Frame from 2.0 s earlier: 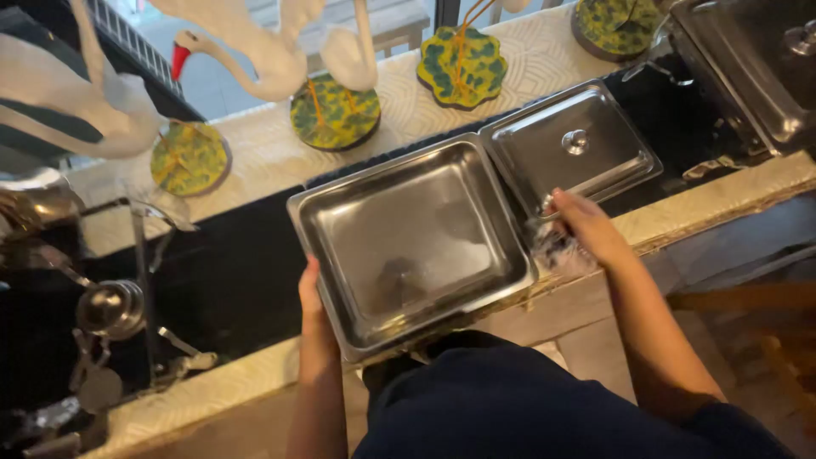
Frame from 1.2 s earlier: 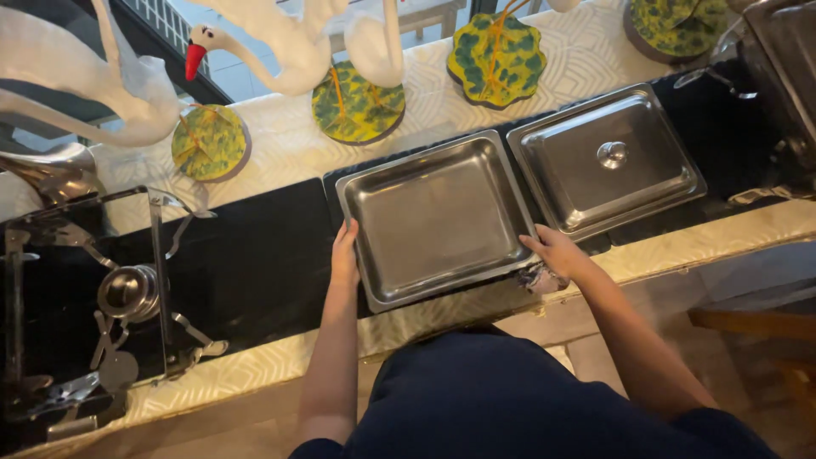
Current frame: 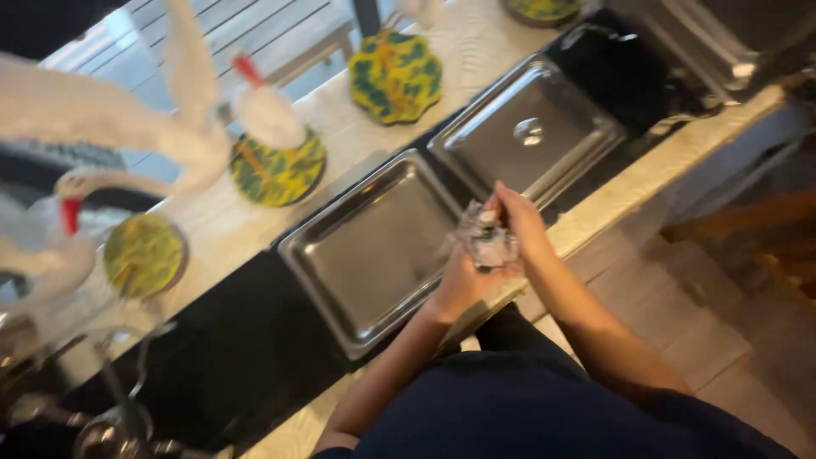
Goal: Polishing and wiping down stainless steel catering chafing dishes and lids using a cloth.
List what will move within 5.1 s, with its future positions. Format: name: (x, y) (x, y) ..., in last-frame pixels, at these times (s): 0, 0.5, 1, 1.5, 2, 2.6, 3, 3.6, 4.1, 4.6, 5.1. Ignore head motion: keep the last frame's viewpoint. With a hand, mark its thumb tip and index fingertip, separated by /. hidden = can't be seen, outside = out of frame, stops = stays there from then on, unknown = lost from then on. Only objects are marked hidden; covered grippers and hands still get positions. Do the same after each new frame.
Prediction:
stainless steel lid with knob: (528, 135) (528, 135) (560, 104) (568, 100) (464, 176) (396, 233) (396, 236) (403, 229) (406, 226) (408, 223) (410, 217)
gray wiping cloth: (486, 238) (518, 201) (547, 168) (484, 219) (421, 312) (368, 348) (364, 344) (369, 335) (370, 335) (374, 332) (371, 328)
left hand: (519, 267)/(495, 212) (516, 185)/(502, 174) (521, 148)/(528, 145) (444, 220)/(438, 196) (394, 280)/(380, 268) (348, 311)/(343, 316) (348, 309)/(347, 314) (356, 299)/(352, 297) (357, 299)/(354, 304) (357, 296)/(354, 298) (352, 292)/(349, 301)
right hand: (502, 188)/(497, 211) (551, 137)/(548, 96) (567, 108)/(559, 91) (581, 89)/(575, 70) (467, 190)/(463, 168) (391, 251)/(387, 232) (389, 254)/(386, 234) (460, 186)/(470, 157) (402, 246)/(399, 203) (398, 244)/(397, 214) (403, 236)/(400, 197)

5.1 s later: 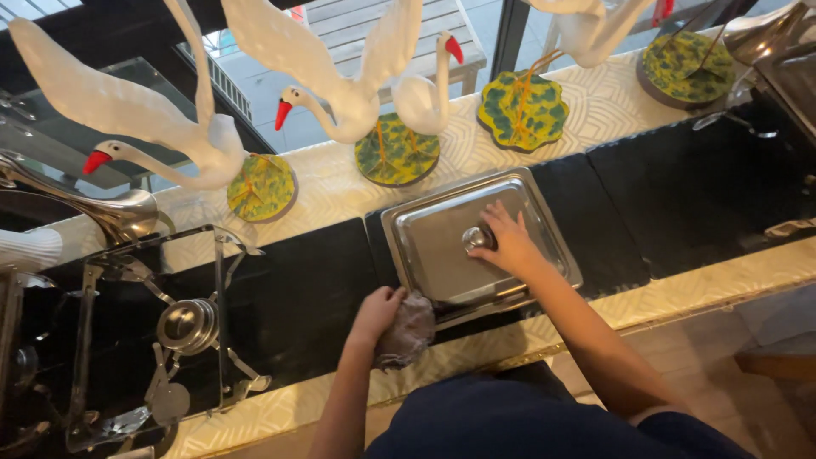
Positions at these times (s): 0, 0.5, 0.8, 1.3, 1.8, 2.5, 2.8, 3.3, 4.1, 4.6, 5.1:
stainless steel lid with knob: (478, 241) (323, 288) stops
gray wiping cloth: (407, 330) (471, 293) (488, 297) (378, 414) outside (144, 274) (169, 320) (181, 278) (204, 269) (189, 307) (191, 292)
metal chafing dish stand: (186, 326) (186, 326) (186, 326) (186, 326) (186, 326) (186, 326) (192, 320) (196, 312) (178, 325) (200, 313) (184, 317)
round burner cover with handle: (170, 402) (170, 402) (170, 402) (170, 402) (170, 402) (170, 402) (170, 402) (170, 402) (185, 340) hidden hidden
left hand: (403, 290)/(395, 298) (457, 273)/(469, 274) (469, 284)/(485, 278) (349, 403)/(373, 384) outside (57, 420)/(43, 405) (123, 362)/(98, 339) (165, 382)/(170, 349) (206, 356)/(194, 303) (210, 327)/(204, 294) (192, 342)/(189, 306)
right hand: (472, 255)/(482, 218) (659, 286)/(641, 320) unknown

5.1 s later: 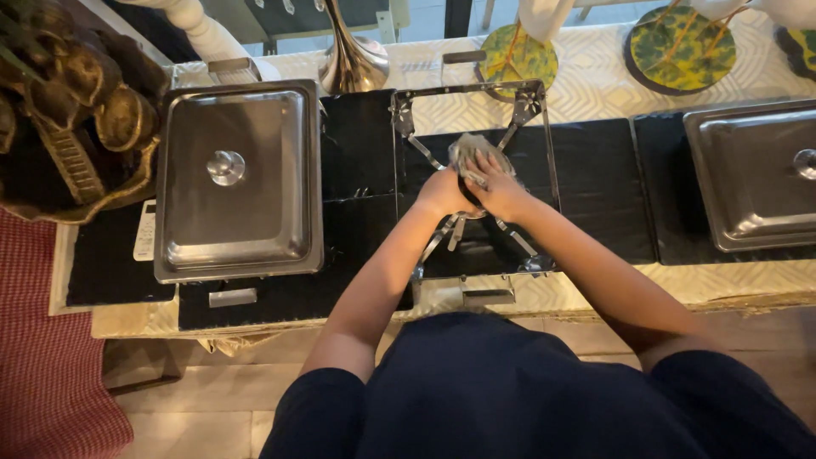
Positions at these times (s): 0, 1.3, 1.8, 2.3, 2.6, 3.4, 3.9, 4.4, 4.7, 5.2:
gray wiping cloth: (477, 159) (445, 167) (448, 181) (456, 147) (433, 86) (502, 65) (516, 89) (545, 115) (561, 164) (561, 171)
metal chafing dish stand: (474, 185) (489, 199) (494, 206) (490, 202) (491, 194) (487, 195) (488, 199) (485, 192) stops
left hand: (478, 214)/(470, 175) (422, 174)/(430, 174) (429, 157)/(432, 159) (423, 155)/(426, 162) (410, 128)/(413, 136) (412, 138)/(411, 141) (409, 139)/(409, 138) (410, 140)/(410, 139) (410, 138)/(409, 134) (407, 136)/(406, 132)
right hand: (468, 188)/(465, 168) (440, 164)/(445, 169) (449, 181)/(450, 182) (458, 145)/(464, 146) (437, 93)/(452, 82) (497, 66)/(512, 54) (523, 106)/(532, 92) (544, 128)/(545, 137) (564, 150)/(550, 162) (569, 155)/(552, 176)

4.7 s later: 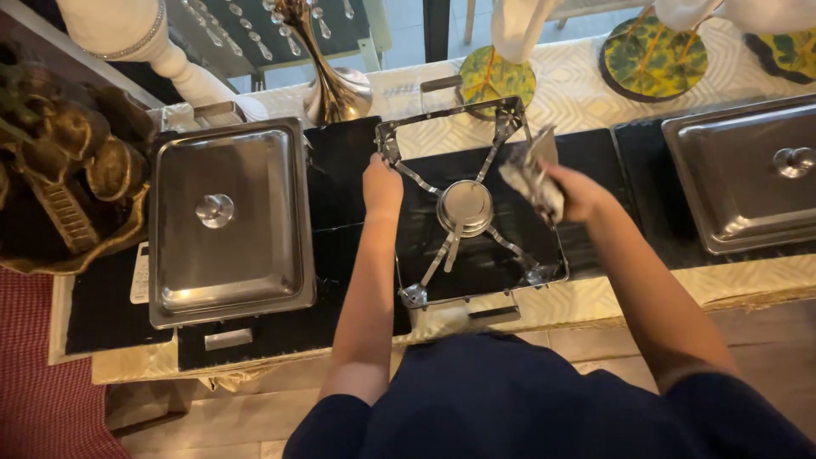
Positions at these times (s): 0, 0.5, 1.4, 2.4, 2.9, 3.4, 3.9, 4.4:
gray wiping cloth: (534, 175) (535, 182) (474, 278) (378, 221) (367, 203) (358, 220) (343, 171) (359, 186)
metal chafing dish stand: (465, 208) (465, 206) (459, 212) (465, 208) (456, 209) (448, 207) (452, 202) (451, 213)
left hand: (385, 159)/(384, 155) (382, 158)/(381, 154) (410, 286)/(381, 269) (403, 265)/(411, 269) (390, 276)/(389, 255) (383, 276)/(388, 267) (388, 274)/(389, 258) (384, 283)/(381, 258)
right hand: (535, 161)/(524, 173) (541, 166)/(526, 187) (487, 308)/(487, 282) (375, 228)/(382, 211) (353, 188)/(367, 184) (351, 204)/(361, 187) (351, 193)/(355, 180) (356, 190)/(364, 178)

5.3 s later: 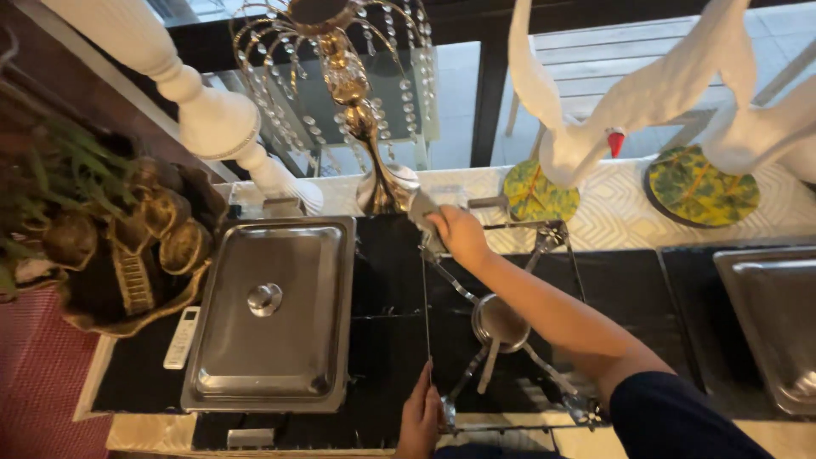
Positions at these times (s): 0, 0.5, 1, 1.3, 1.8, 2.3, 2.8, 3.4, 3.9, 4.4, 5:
gray wiping cloth: (426, 217) (506, 227) (507, 227) (572, 213) (565, 224) (555, 238) (575, 290) (533, 407) (451, 395) (513, 336) (563, 393)
metal chafing dish stand: (501, 321) (508, 316) (510, 315) (510, 316) (510, 314) (508, 317) (510, 314) (505, 320) (500, 310) (498, 322) (521, 321)
left hand: (434, 390)/(429, 363) (461, 296)/(425, 255) (438, 269)/(424, 230) (437, 274)/(421, 233) (438, 272)/(423, 233) (436, 273)/(421, 233) (436, 265)/(423, 230) (450, 314)/(423, 281) (443, 364)/(435, 338) (438, 373)/(426, 344) outside/(554, 426)
right hand: (431, 218)/(446, 221) (514, 242)/(515, 210) (519, 220)/(522, 215) (590, 202)/(589, 193) (567, 234)/(593, 216) (553, 232)/(568, 245) (573, 301)/(586, 296) (558, 431)/(548, 405) (456, 436)/(465, 409) (519, 372)/(521, 374) (585, 421)/(583, 397)

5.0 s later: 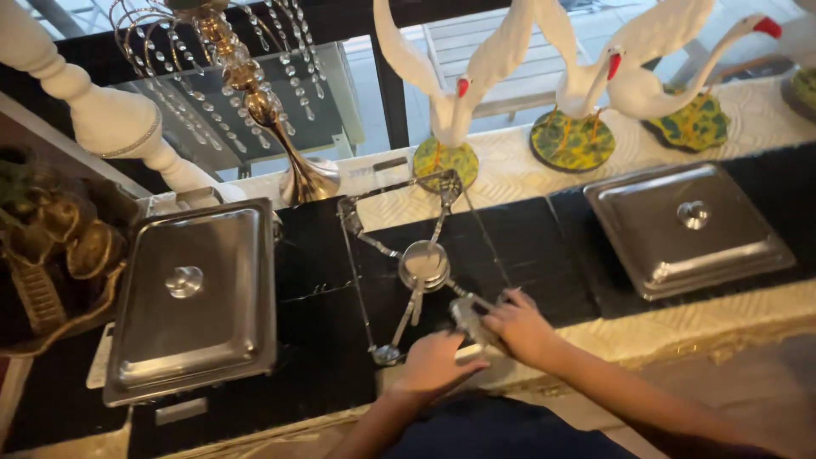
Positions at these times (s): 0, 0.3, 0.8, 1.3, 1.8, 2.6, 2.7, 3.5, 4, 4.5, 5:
gray wiping cloth: (472, 321) (486, 317) (523, 240) (489, 257) (482, 259) (470, 164) (466, 175) (482, 159) (446, 231) (439, 228) (442, 222)
metal chafing dish stand: (425, 265) (441, 259) (444, 255) (434, 258) (429, 263) (427, 251) stops
left hand: (485, 366)/(461, 346) (497, 358)/(483, 326) (503, 358)/(487, 329) (512, 349)/(527, 311) (509, 341)/(522, 315) (490, 208)/(478, 195) (492, 211)/(479, 195) (460, 259)/(425, 217) (451, 266)/(426, 234) (449, 262)/(426, 232) (457, 262)/(415, 201)
right hand: (492, 341)/(488, 321) (514, 329)/(505, 314) (542, 265)/(544, 273) (496, 237)/(481, 252) (496, 242)/(484, 249) (474, 173)/(471, 163) (473, 176)/(471, 168) (483, 189)/(495, 171) (441, 237)/(448, 236) (435, 229)/(434, 238) (439, 216)/(435, 224)

